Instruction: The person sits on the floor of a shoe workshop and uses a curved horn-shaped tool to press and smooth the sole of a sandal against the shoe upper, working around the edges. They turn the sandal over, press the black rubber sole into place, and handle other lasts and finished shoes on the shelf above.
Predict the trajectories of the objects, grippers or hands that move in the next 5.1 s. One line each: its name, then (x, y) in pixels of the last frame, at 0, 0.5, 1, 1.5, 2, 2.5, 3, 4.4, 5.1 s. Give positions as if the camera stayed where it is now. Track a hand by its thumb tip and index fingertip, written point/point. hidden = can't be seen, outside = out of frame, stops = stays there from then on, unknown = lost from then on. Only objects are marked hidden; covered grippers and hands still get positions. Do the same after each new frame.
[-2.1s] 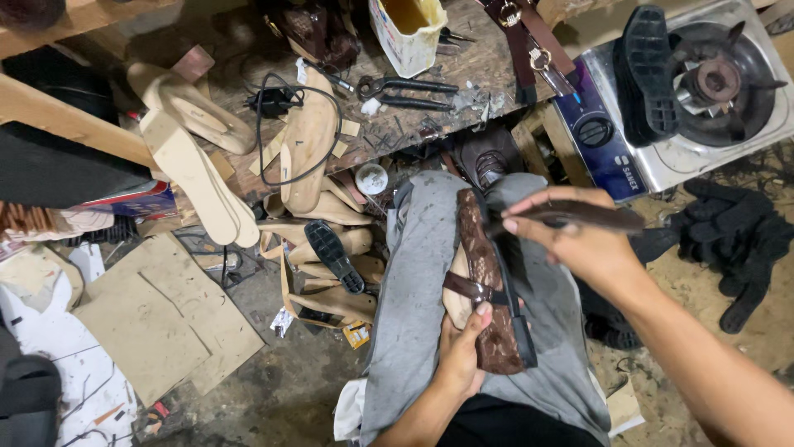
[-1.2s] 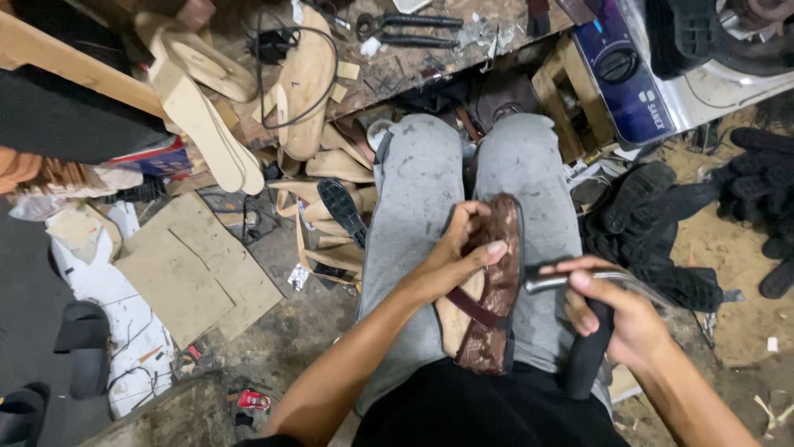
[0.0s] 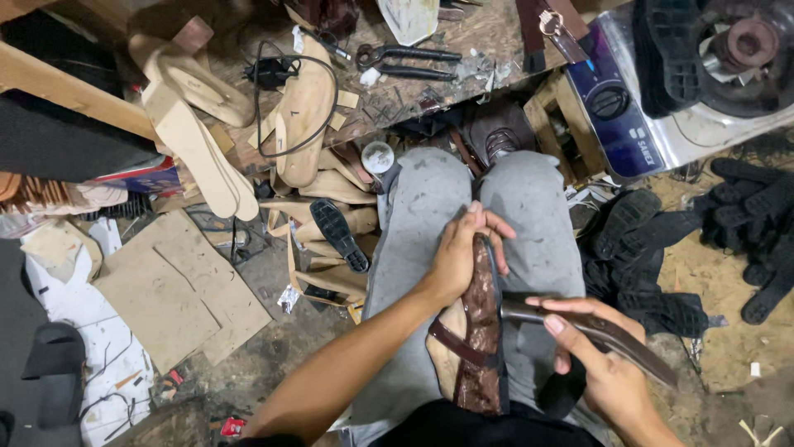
brown patterned buckle shoe with black sole: (474, 325) (488, 351) (482, 354) (464, 305) (505, 251) (490, 258) (474, 244) (477, 279) (473, 270)
curved metal cobbler hammer with black handle: (583, 330) (608, 322) (598, 284) (581, 247) (615, 328) (618, 336) (633, 342) (614, 349) (589, 265)
left hand: (472, 204)/(508, 235) (480, 227)/(523, 267) (480, 239)/(519, 277) (461, 177)/(512, 207) (523, 160)/(580, 193) (539, 210)/(577, 253) (537, 239)/(576, 268) (495, 302)/(475, 282) (490, 291)/(493, 277)
right hand: (555, 322)/(546, 311) (565, 310)/(559, 298) (549, 287)/(543, 270) (556, 244)/(542, 227) (613, 320)/(605, 287) (585, 330)/(584, 309) (578, 323)/(574, 300) (567, 338)/(562, 327) (542, 264)/(542, 255)

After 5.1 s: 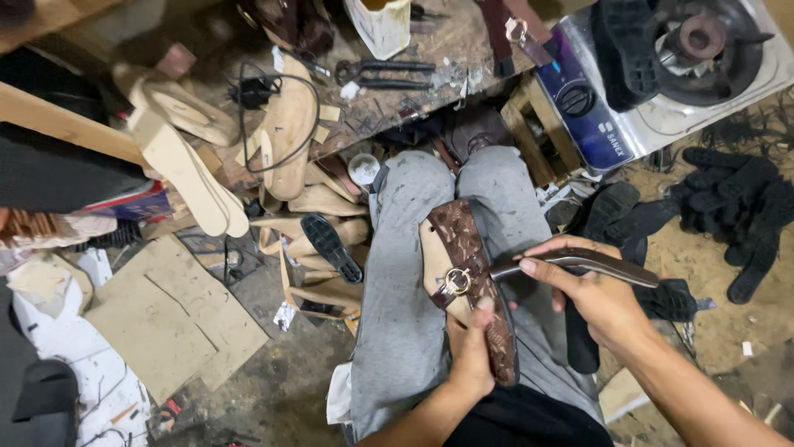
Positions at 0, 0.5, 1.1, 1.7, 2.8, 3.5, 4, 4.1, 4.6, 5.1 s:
brown patterned buckle shoe with black sole: (469, 283) (483, 243) (465, 216) (464, 178) (465, 177) (461, 180) (452, 179) (457, 181) (452, 177) (450, 179)
curved metal cobbler hammer with black handle: (577, 267) (569, 295) (580, 205) (505, 184) (588, 254) (646, 257) (552, 204) (676, 256) (569, 209) (684, 265)
left hand: (488, 302)/(488, 288) (512, 293)/(492, 229) (409, 197)/(396, 177) (406, 170)/(394, 146) (398, 167)/(387, 142) (395, 168)/(384, 143) (390, 169)/(375, 145) (391, 175)/(378, 148) (389, 174)/(377, 152) (385, 175)/(373, 152)
right hand: (534, 270)/(533, 262) (529, 294)/(566, 278) (545, 224)/(549, 193) (494, 217)/(500, 203) (508, 229)/(509, 233) (567, 221)/(559, 228) (532, 239)/(534, 236) (599, 246)/(589, 241) (543, 245)/(548, 239) (617, 244)/(585, 248)

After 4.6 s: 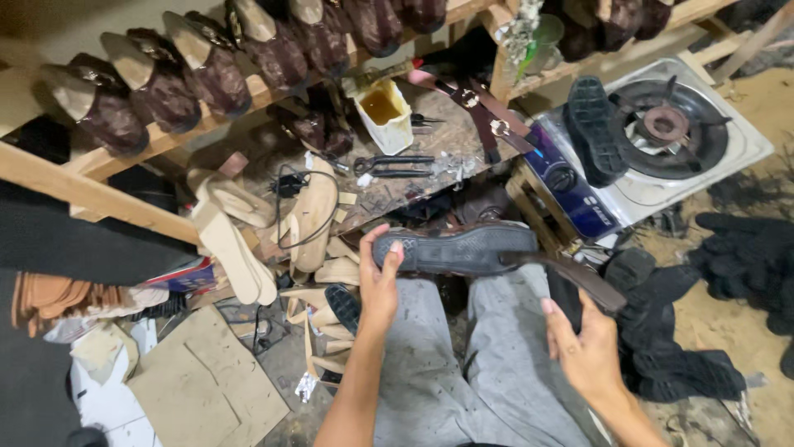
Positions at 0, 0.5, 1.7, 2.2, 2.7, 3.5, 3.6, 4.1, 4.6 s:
brown patterned buckle shoe with black sole: (455, 250) (454, 251) (462, 248) (452, 269) (456, 284) (468, 280) (428, 263) (93, 116) (68, 83)
curved metal cobbler hammer with black handle: (564, 276) (681, 328) (494, 280) (506, 188) (448, 152) stops
left hand: (399, 248)/(390, 230) (395, 249)/(385, 230) (373, 241)/(395, 230) (368, 258)/(396, 253) (364, 290)/(387, 272) (421, 292)/(415, 281) (388, 290)/(380, 283) (91, 145)/(55, 130) (146, 68)/(39, 26)
right hand: (545, 310)/(550, 304) (614, 308)/(585, 312) (466, 295)/(467, 277) (498, 227)/(508, 242) (467, 169)/(470, 146) (546, 244)/(549, 233) (532, 247)/(535, 235) unknown

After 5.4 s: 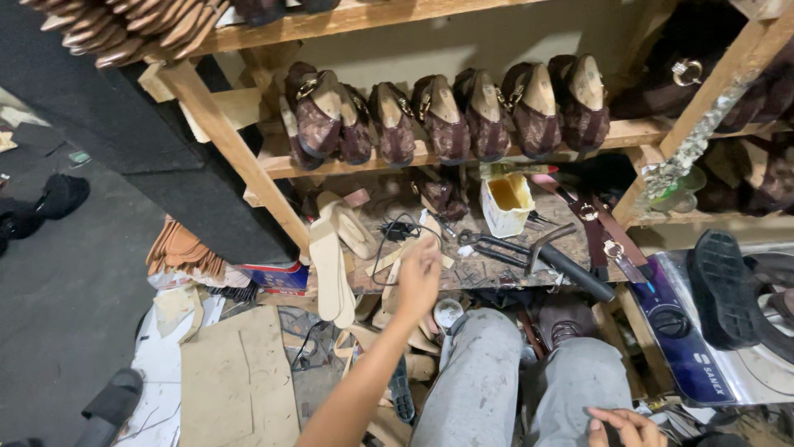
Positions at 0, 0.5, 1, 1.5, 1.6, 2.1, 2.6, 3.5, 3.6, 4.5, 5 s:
brown patterned shoe without outsole: (438, 194) (445, 198) (418, 228) (509, 349) (529, 385) (558, 439) (558, 439) (543, 430) (541, 424) (478, 349) (474, 355)
black rubber sole: (402, 391) (402, 391) (402, 391) (402, 391) (402, 391) (391, 359) (395, 367) outside outside outside outside
left hand: (443, 249)/(436, 224) (461, 187)/(437, 156) (397, 230)/(391, 216) (499, 430)/(477, 381) outside/(519, 432) (414, 376)/(404, 364) (400, 375)/(388, 360) (566, 398)/(564, 359) (556, 403)/(555, 358) (486, 324)/(477, 281) (473, 336)/(466, 292)
right hand: (590, 403)/(589, 393) (580, 418)/(579, 408) (576, 426)/(578, 415) (604, 414)/(606, 405) (607, 419)/(608, 411) (617, 443)/(616, 439) outside outside outside (575, 351)/(568, 341) (556, 269)/(571, 248)

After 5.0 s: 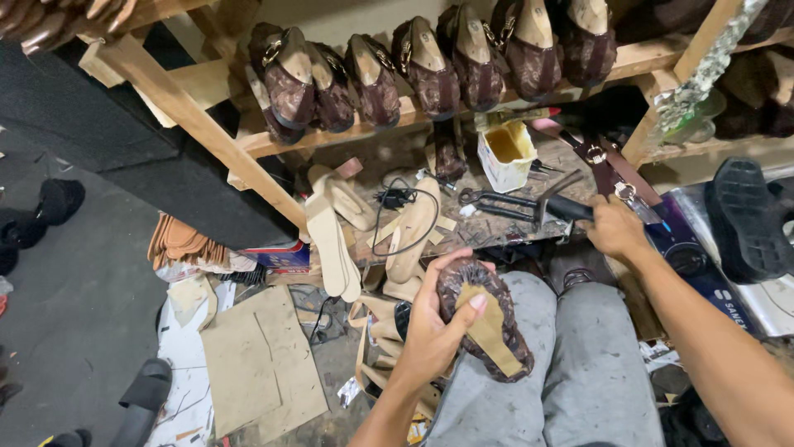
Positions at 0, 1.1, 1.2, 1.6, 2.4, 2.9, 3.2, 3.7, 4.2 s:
curved metal cobbler hammer with black handle: (564, 206) (572, 338) (682, 391) (694, 382) (563, 329) (634, 373) (653, 370) (568, 322) (656, 355)
brown patterned shoe without outsole: (485, 318) (488, 327) (488, 326) (488, 326) (504, 322) (494, 313) (499, 313) (507, 318) (511, 311)
left hand: (482, 300)/(471, 256) (488, 312)/(477, 271) (485, 312)/(475, 271) (487, 315)/(478, 272) (504, 303)/(501, 252) (493, 293)/(485, 245) (504, 284)/(496, 238) (505, 287)/(497, 236) (522, 293)/(507, 241)
right hand: (566, 218)/(581, 194) (553, 376)/(560, 354) (582, 389)/(580, 371) (582, 388)/(589, 360) (554, 364)/(563, 351) (560, 359)/(566, 344) (580, 360)/(578, 348) (543, 343)/(559, 332) (573, 350)/(586, 338)

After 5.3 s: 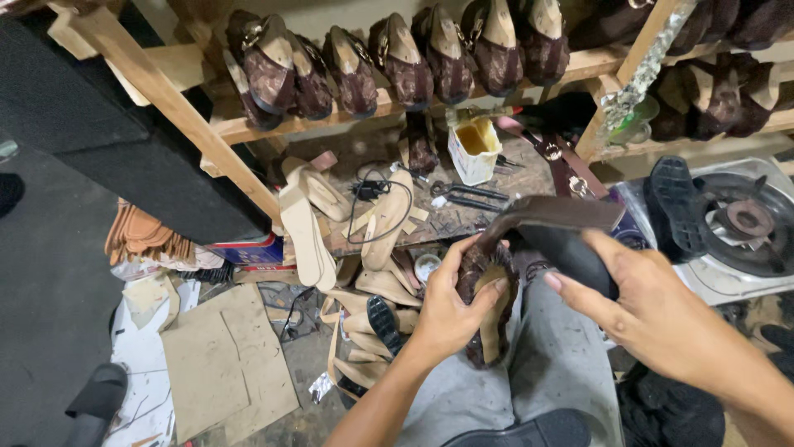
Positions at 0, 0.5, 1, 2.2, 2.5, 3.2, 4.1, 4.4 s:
curved metal cobbler hammer with black handle: (558, 230) (559, 306) (538, 329) (538, 301) (552, 306) (541, 342) (533, 294) (574, 205)
brown patterned shoe without outsole: (488, 302) (449, 279) (448, 287) (435, 292) (432, 290) (433, 285) (435, 280) (436, 264)
left hand: (498, 284)/(486, 240) (414, 255)/(400, 231) (410, 265)/(396, 242) (385, 277)/(379, 259) (383, 277)/(376, 261) (381, 272)/(373, 263) (399, 255)/(379, 228) (430, 239)/(419, 198)
right hand: (559, 279)/(570, 255) (537, 336)/(541, 322) (507, 337)/(511, 343) (528, 328)/(542, 334) (542, 330)/(551, 321) (525, 360)/(531, 352) (512, 316)/(517, 302) (565, 225)/(573, 223)

